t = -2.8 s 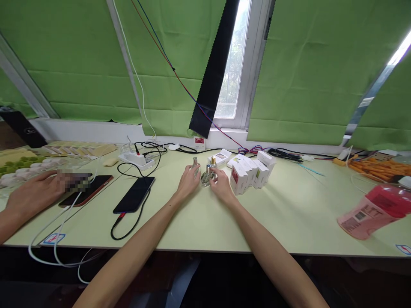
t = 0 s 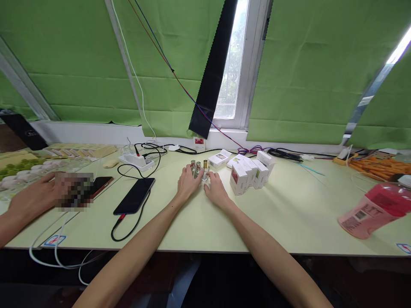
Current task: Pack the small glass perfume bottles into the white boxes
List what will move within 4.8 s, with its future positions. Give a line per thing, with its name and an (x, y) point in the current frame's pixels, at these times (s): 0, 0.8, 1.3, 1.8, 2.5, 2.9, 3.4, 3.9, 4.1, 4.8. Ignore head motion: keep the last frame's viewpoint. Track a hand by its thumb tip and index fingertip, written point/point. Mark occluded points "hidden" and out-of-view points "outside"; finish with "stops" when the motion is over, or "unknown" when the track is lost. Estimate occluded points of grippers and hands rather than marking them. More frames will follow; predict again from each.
white box with green picture: (265, 160) (265, 160) (265, 160) (265, 160) (265, 160) (268, 159) (229, 150) (212, 180) (211, 182) (190, 173)
silver-capped glass perfume bottle: (193, 169) (199, 172) (199, 173) (199, 175) (194, 173) stops
left hand: (202, 169)/(195, 166) (209, 176)/(201, 170) (209, 177)/(201, 170) (197, 166)/(196, 165) (225, 192)/(224, 199) (223, 189)/(220, 196) (200, 171)/(205, 171) (210, 176)/(204, 160) (218, 184)/(208, 159) (196, 167)/(180, 157)
right hand: (206, 185)/(204, 174) (210, 184)/(211, 166) (210, 183)/(210, 166) (213, 177)/(214, 164) (267, 158)/(274, 154) (268, 157)/(270, 158) (238, 140)/(240, 143) (211, 166)/(212, 166) (208, 169)/(210, 169) (211, 153)/(211, 151)

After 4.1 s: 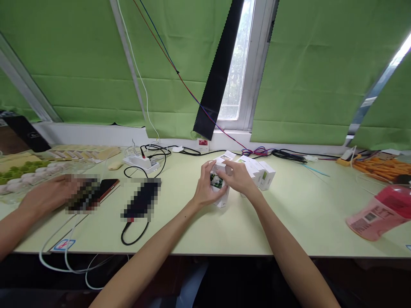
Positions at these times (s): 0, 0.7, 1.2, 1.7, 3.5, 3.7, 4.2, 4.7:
white box with green picture: (219, 184) (198, 175) (194, 173) (196, 174) hidden (198, 178) (202, 181) (201, 180)
left hand: (226, 185)/(216, 161) (204, 168)/(188, 158) (198, 166)/(181, 157) (201, 167)/(184, 157) unknown
right hand: (217, 170)/(218, 170) (220, 155)/(219, 152) (219, 173)/(216, 166) (220, 175)/(219, 163) (221, 173)/(220, 166) (220, 174)/(218, 168) (215, 176)/(216, 169) (212, 181)/(216, 168)

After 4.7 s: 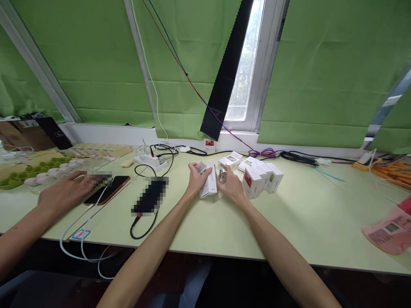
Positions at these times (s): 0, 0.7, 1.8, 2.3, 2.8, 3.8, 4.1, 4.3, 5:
white box with green picture: (207, 180) (207, 181) (207, 184) (208, 183) (211, 186) (213, 189) stops
silver-capped glass perfume bottle: (222, 175) (221, 179) (222, 184) (225, 179) (230, 171) (223, 174) stops
left hand: (211, 168)/(198, 167) (213, 169)/(200, 168) (215, 178)/(205, 167) (215, 177)/(204, 167) (220, 184)/(212, 170) (223, 187)/(215, 172) stops
right hand: (218, 181)/(222, 168) (216, 188)/(224, 180) (217, 184)/(226, 186) (223, 170)/(230, 178) (233, 163)/(236, 170) (226, 165)/(230, 175) (225, 165)/(229, 175) (225, 165)/(228, 175) (222, 168)/(224, 175)

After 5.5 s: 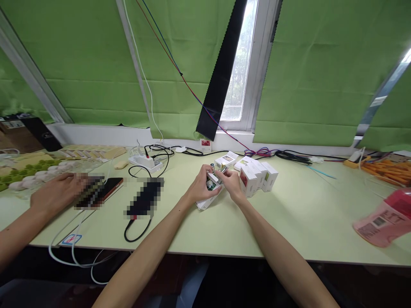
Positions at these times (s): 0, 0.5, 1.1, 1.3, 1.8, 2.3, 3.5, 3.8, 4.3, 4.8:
left hand: (219, 188)/(212, 174) (219, 188)/(213, 173) (219, 188)/(213, 173) (219, 187)/(213, 173) (219, 187)/(213, 173) (218, 187)/(212, 173) (221, 185)/(215, 169) (222, 184)/(214, 169) (221, 180)/(215, 170) (220, 179)/(215, 170)
right hand: (216, 171)/(219, 178) (213, 173)/(217, 178) (214, 175)/(219, 180) (213, 175)/(217, 181) (214, 177)/(215, 184) (215, 177)/(213, 179) (223, 168)/(224, 174) (225, 165)/(223, 173) (221, 169)/(220, 170) (218, 171)/(217, 170)

